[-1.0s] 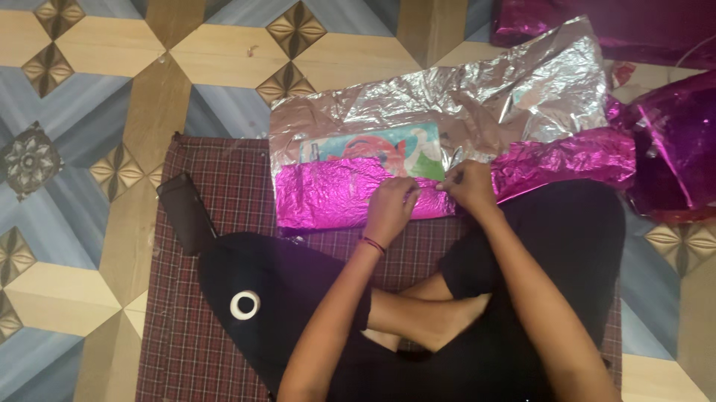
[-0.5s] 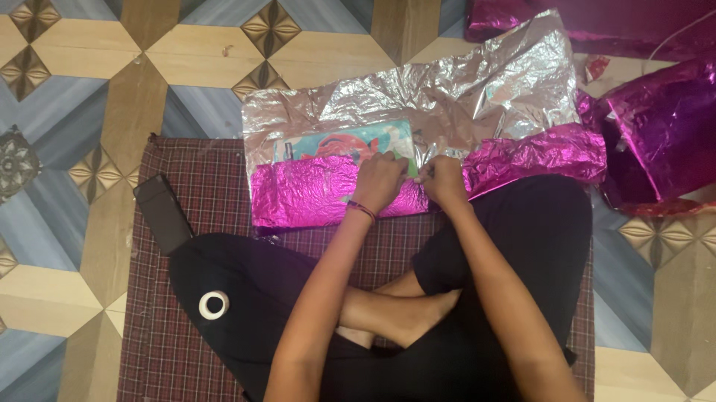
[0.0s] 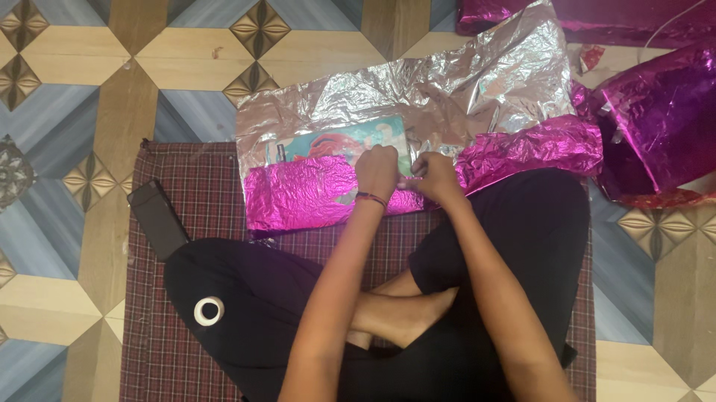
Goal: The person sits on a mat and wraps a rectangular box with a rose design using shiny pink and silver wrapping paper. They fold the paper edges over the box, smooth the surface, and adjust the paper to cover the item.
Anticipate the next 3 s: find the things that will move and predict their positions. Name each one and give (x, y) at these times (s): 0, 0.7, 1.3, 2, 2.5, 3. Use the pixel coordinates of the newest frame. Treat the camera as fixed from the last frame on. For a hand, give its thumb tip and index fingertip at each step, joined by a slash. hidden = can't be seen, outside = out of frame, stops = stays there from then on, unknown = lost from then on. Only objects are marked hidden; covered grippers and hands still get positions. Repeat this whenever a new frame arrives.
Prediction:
pink and silver wrapping paper: (420, 125) (418, 126) (400, 125) (396, 130) (402, 137) (401, 137)
left hand: (398, 169)/(390, 159) (383, 159)/(380, 158) (309, 178)/(316, 166) (314, 171)/(311, 170) stops
right hand: (403, 186)/(418, 173) (399, 187)/(418, 172) (363, 191)/(356, 175) (338, 206)/(329, 181) stops

